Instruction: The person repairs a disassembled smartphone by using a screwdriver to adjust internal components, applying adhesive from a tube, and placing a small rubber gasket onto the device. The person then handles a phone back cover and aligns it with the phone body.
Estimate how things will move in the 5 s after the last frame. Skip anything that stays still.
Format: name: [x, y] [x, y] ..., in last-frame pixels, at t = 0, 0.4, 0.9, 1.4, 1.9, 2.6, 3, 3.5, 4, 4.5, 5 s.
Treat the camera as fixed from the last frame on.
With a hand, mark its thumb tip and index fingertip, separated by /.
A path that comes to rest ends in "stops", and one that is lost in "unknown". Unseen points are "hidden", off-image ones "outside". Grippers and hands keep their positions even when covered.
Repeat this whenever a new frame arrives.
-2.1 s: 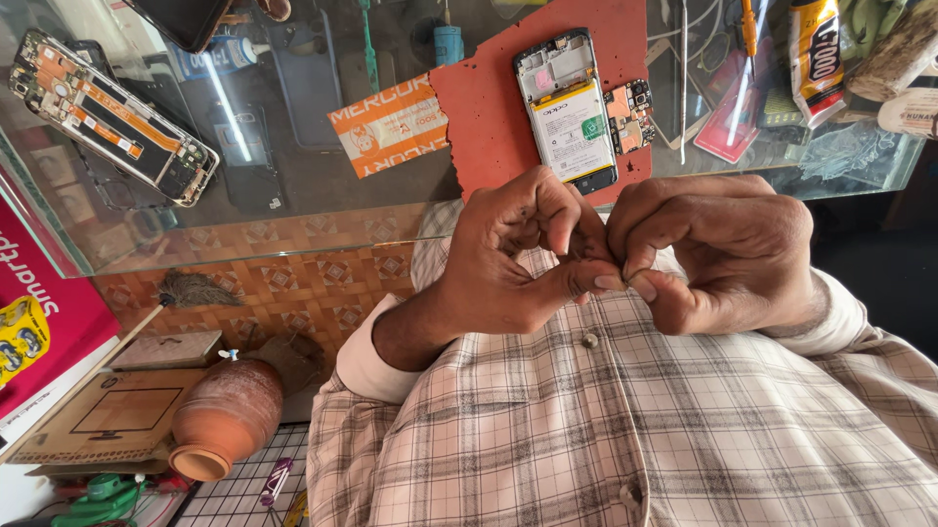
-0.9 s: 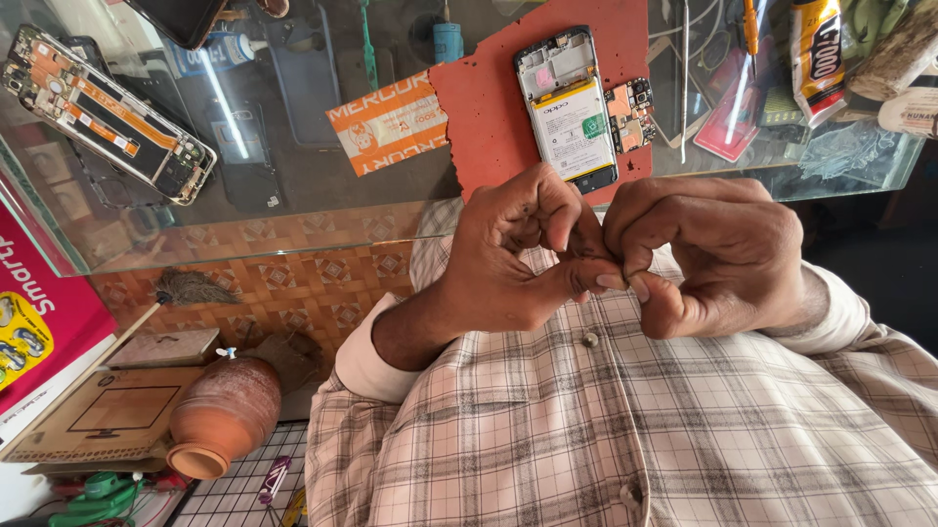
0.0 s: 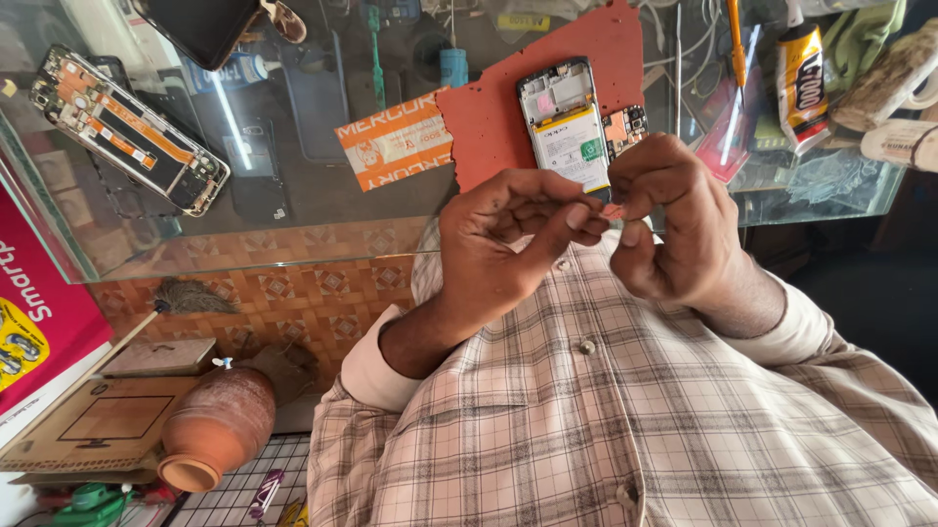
tiny button flex cable: [610, 212] [600, 209] [587, 205] [610, 196] [534, 161] [560, 176] [572, 183] [538, 129] [548, 110] [526, 120] [522, 120]
left hand: [574, 215]/[574, 191] [532, 197]/[525, 173] [561, 210]/[545, 193] [584, 224]/[565, 207] [503, 181]/[486, 173] [531, 180]/[516, 173] [559, 228]/[548, 226] [527, 169]/[525, 166] [530, 138]/[528, 159] [526, 130]/[524, 156] [523, 125]/[522, 151]
right hand: [631, 207]/[638, 193] [689, 169]/[692, 151] [591, 195]/[613, 182] [620, 192]/[637, 186] [719, 35]/[718, 35] [700, 89]/[692, 90] [593, 168]/[579, 180] [546, 143]/[554, 144] [559, 100]/[565, 96] [537, 109]/[548, 104] [537, 110]/[553, 104]

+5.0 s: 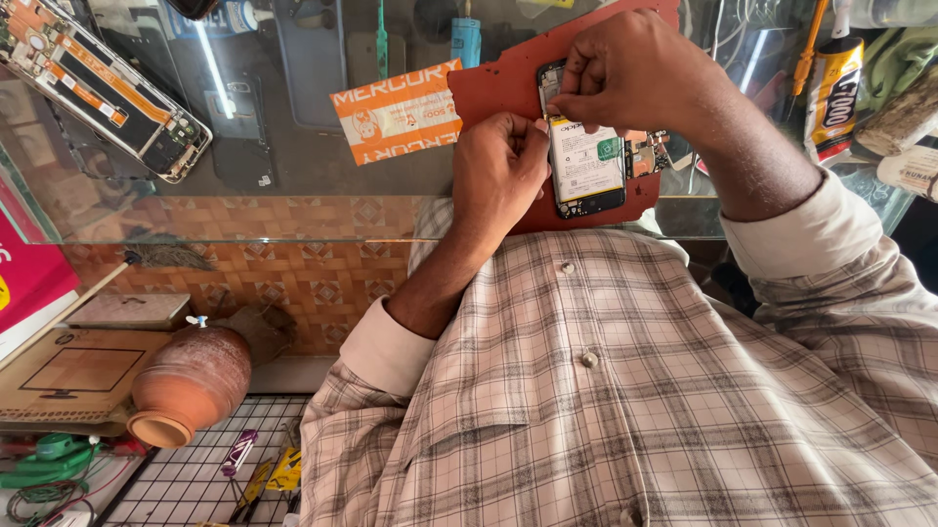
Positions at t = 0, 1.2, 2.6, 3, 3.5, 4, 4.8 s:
left hand: [548, 121]/[543, 149] [545, 117]/[537, 136] stops

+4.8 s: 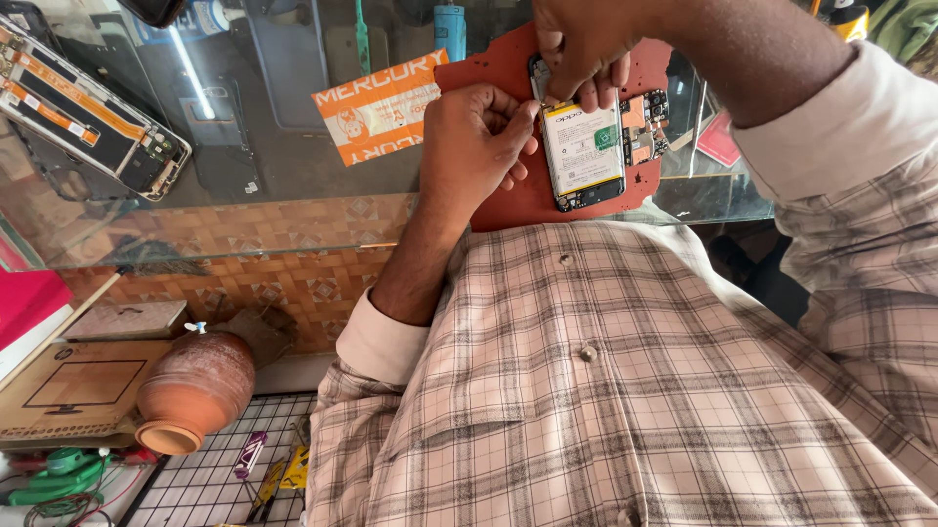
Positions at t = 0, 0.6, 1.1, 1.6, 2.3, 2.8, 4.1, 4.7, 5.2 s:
opened Oppo phone body with white battery: [579, 135] [579, 135] [579, 135] [583, 130] [584, 144] [598, 202] [637, 240] [646, 255] [647, 252]
phone motherboard with copper shielding: [645, 127] [645, 127] [650, 132] [717, 116] [621, 50] [637, 134] [664, 192] [668, 210] [671, 210]
left hand: [533, 104]/[525, 127] [532, 107]/[523, 128] [586, 146]/[505, 35] [584, 182]/[524, 49] [586, 146]/[514, 53] [592, 197]/[588, 102] [607, 234]/[632, 157] [628, 230]/[649, 196] [618, 226]/[643, 185]
right hand: [544, 93]/[579, 87] [563, 100]/[574, 90] [646, 172]/[659, 81] [681, 119]/[708, 93] [633, 74]/[649, 32] [678, 149]/[706, 125] [722, 188]/[736, 167] [724, 209]/[744, 177] [725, 211]/[746, 182]

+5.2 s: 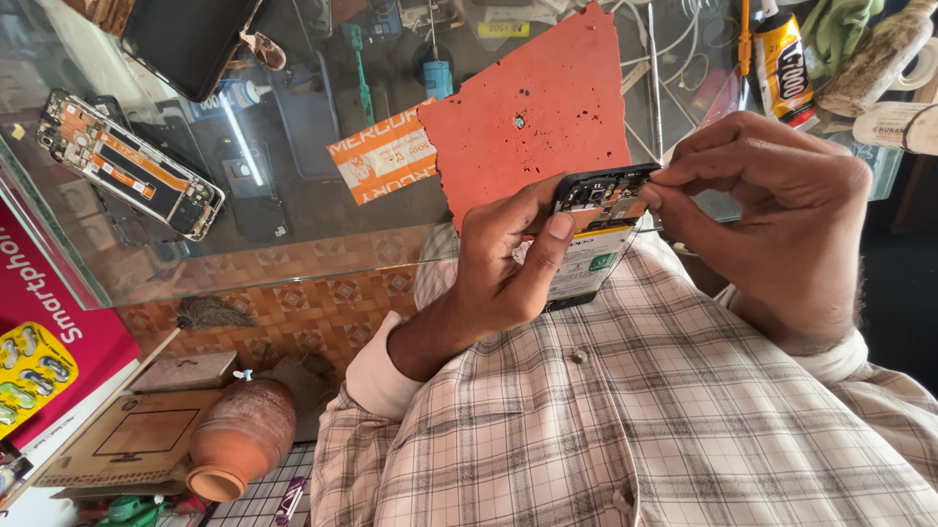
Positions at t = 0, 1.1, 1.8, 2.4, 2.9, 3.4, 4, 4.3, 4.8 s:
phone motherboard with copper shielding: [604, 199] [602, 211] [592, 204] [599, 204] [602, 207] [598, 214] [590, 213] [591, 213] [592, 201]
left hand: [565, 218]/[584, 182] [561, 225]/[587, 194] [561, 218]/[580, 195] [570, 221]/[581, 197] [573, 227]/[583, 205] [571, 229]/[583, 205] [559, 228]/[572, 205] [562, 227]/[573, 207] [562, 222]/[576, 195]
right hand: [651, 196]/[662, 169] [651, 200]/[677, 168] [639, 215]/[640, 194] [601, 241]/[613, 191] [604, 247]/[613, 199] [615, 236]/[628, 201] [627, 226]/[633, 198] [628, 229]/[638, 202] [627, 220]/[641, 208]

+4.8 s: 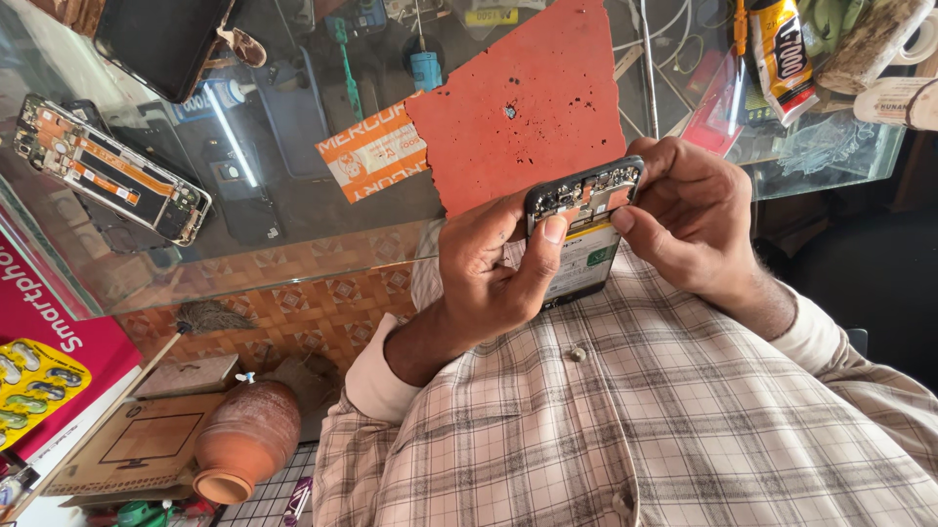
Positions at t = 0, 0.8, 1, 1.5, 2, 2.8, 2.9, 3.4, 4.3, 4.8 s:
opened Oppo phone body with white battery: [580, 234] [606, 255] [611, 254] [556, 189] [573, 179] [600, 293] [600, 298] [585, 310] [644, 317] [651, 309]
phone motherboard with copper shielding: [585, 195] [618, 240] [610, 244] [523, 135] hidden hidden hidden hidden hidden hidden
tiny button flex cable: hidden hidden hidden hidden hidden [585, 283] [587, 288] [590, 300] [605, 317] [613, 313]
left hand: [554, 218]/[567, 190] [589, 257]/[602, 219] [591, 258]/[604, 221] [505, 168]/[513, 162] [495, 187]/[493, 176] [562, 307]/[560, 285] [565, 313]/[563, 290] [575, 324]/[572, 299] [592, 357]/[596, 322] [603, 351]/[604, 315]
right hand: [621, 213]/[635, 200] [638, 234]/[633, 221] [638, 228]/[641, 220] [553, 314]/[582, 173] [621, 220]/[592, 166] [608, 307]/[605, 269] [604, 308]/[604, 279] [600, 305]/[605, 300] [623, 336]/[628, 324] [632, 332]/[638, 314]

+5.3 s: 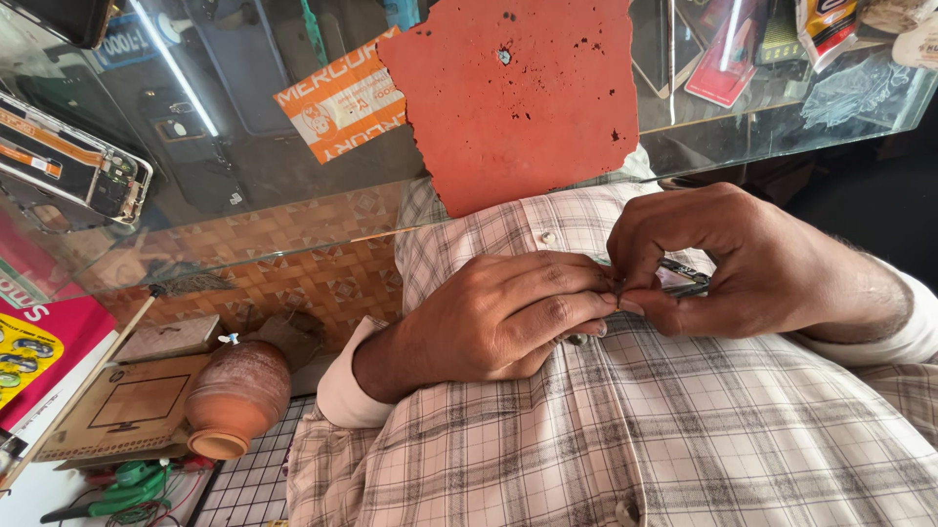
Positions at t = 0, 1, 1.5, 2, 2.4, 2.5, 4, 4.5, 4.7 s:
opened Oppo phone body with white battery: [663, 287] [674, 284] [673, 281] [677, 271] [674, 269] [674, 269] [596, 292] [591, 281] [591, 280]
tiny button flex cable: [617, 293] [623, 288] [623, 281] [622, 287] [618, 285] [618, 285] [608, 288] [602, 274] [602, 274]
left hand: [601, 330]/[607, 303] [604, 330]/[608, 301] [602, 326]/[613, 289] [602, 322]/[613, 294] [601, 324]/[610, 294] [600, 323]/[610, 294] [587, 309]/[577, 288] [588, 294]/[577, 272] [591, 295]/[577, 274]
right hand: [639, 310]/[646, 301] [640, 308]/[652, 299] [630, 301]/[649, 287] [642, 296]/[648, 293] [633, 303]/[654, 300] [631, 303]/[653, 299] [628, 293]/[655, 293] [623, 279]/[653, 285] [623, 278]/[653, 285]

